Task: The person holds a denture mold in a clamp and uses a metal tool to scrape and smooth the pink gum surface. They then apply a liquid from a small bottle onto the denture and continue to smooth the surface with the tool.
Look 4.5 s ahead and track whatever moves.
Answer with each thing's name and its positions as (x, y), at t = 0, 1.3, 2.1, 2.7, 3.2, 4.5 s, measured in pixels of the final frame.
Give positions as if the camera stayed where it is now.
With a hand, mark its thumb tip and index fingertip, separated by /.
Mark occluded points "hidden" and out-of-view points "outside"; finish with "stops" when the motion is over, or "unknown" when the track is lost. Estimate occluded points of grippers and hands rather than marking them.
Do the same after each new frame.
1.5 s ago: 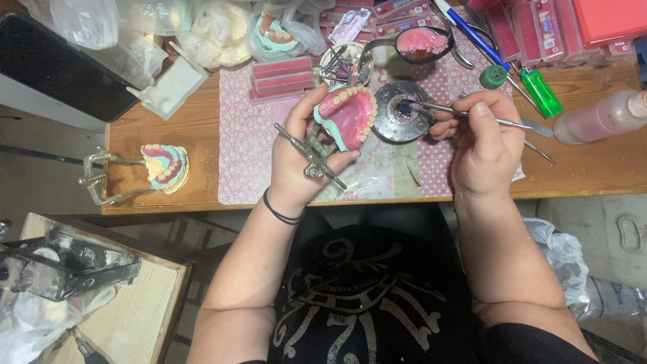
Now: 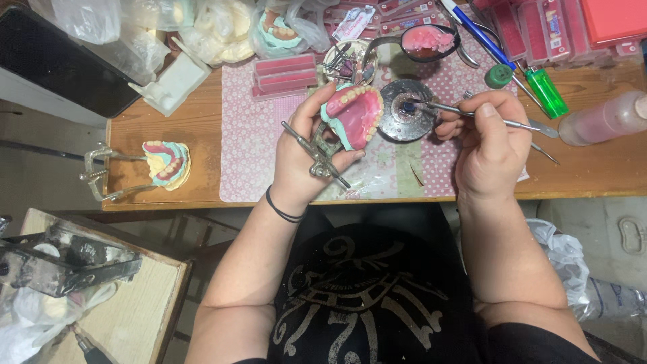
metal wax spatula tool: (479, 116) (422, 149) (431, 139) (418, 150) (420, 157) (428, 157)
right hand: (484, 104)/(468, 107) (424, 152)/(407, 145) (432, 148)/(413, 139) (417, 154)/(405, 145) (419, 160)/(403, 151) (430, 165)/(412, 156)

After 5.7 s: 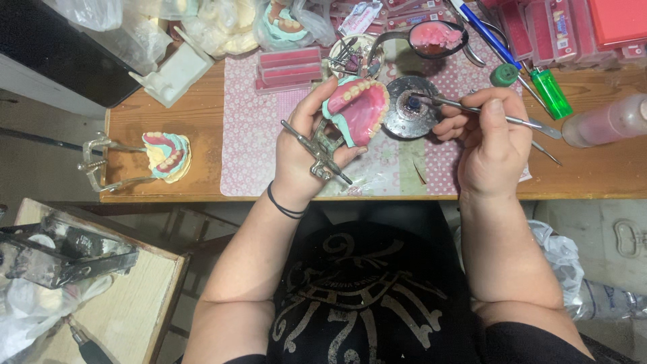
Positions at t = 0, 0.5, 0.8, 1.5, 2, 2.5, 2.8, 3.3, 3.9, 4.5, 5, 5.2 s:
metal wax spatula tool: (479, 112) (481, 114) (462, 143) (442, 157) (440, 152) (431, 157) (420, 164) (465, 137) (474, 119) stops
right hand: (490, 99)/(472, 102) (491, 101)/(472, 105) (472, 145)/(452, 136) (446, 164)/(429, 156) (447, 164)/(427, 147) (439, 171)/(419, 155) (428, 177)/(405, 158) (474, 137)/(450, 126) (475, 106)/(463, 111) (480, 106)/(467, 110) stops

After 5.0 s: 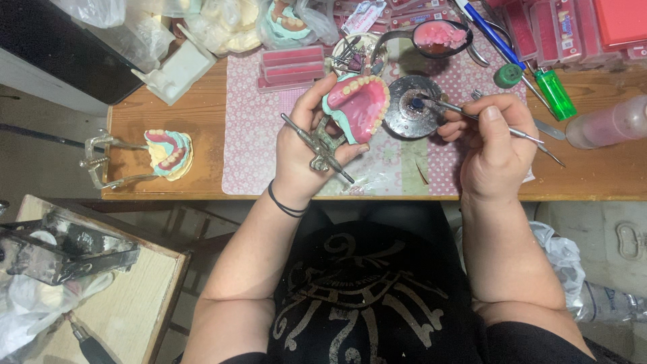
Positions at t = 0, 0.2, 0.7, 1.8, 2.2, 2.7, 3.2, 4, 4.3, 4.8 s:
upper denture mold in metal clamp: (348, 118) (348, 118) (349, 120) (357, 125) (359, 126) (358, 127) (353, 122) (343, 118) stops
metal wax spatula tool: (482, 120) (482, 120) (429, 155) (429, 150) (424, 153) (427, 155) (432, 163) (507, 81) (505, 72) (451, 145)
left hand: (368, 147)/(332, 79) (368, 147)/(332, 79) (367, 148)/(336, 80) (369, 152)/(346, 88) (367, 153)/(350, 91) (364, 155)/(347, 90) (364, 156)/(339, 83) (365, 151)/(326, 79) (368, 152)/(334, 86) (362, 150)/(323, 92)
right hand: (487, 108)/(473, 110) (486, 107)/(472, 111) (434, 165)/(413, 151) (430, 159)/(413, 144) (428, 165)/(408, 150) (429, 168)/(411, 153) (432, 176)/(411, 164) (518, 72)/(505, 72) (517, 58)/(498, 60) (466, 142)/(442, 138)

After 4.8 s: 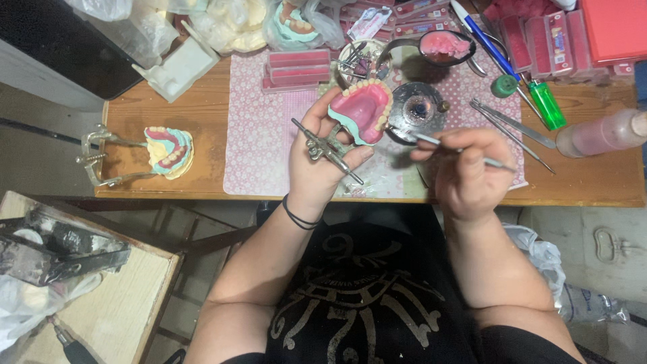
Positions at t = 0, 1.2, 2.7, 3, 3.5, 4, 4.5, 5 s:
metal wax spatula tool: (457, 150) (433, 156) (438, 165) (443, 164) (480, 116) (482, 118) stops
left hand: (368, 153)/(330, 94) (372, 156)/(336, 96) (377, 156)/(338, 94) (375, 157)/(336, 93) (364, 156)/(332, 99) (369, 152)/(348, 100) (369, 150)/(352, 100) (371, 150)/(354, 100)
right hand: (473, 148)/(447, 143) (449, 156)/(429, 155) (436, 168)/(426, 160) (444, 168)/(426, 161) (505, 113)/(474, 110) stops

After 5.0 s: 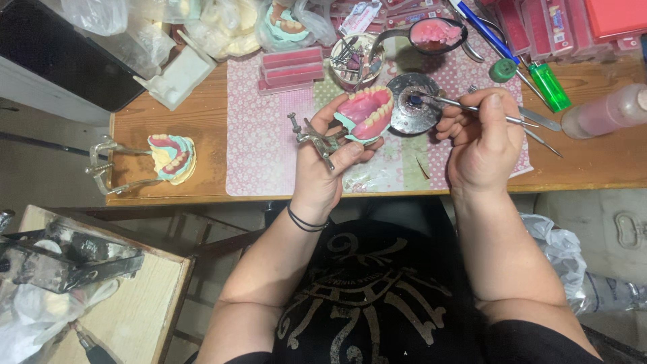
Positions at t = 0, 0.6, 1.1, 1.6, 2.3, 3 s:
metal wax spatula tool: (476, 110) (475, 111) (476, 112) (475, 112) (480, 113) (427, 144)
right hand: (496, 97)/(468, 101) (495, 97)/(470, 101) (495, 98)/(471, 102) (494, 98)/(471, 102) (494, 101)/(472, 104) (447, 140)/(422, 139)

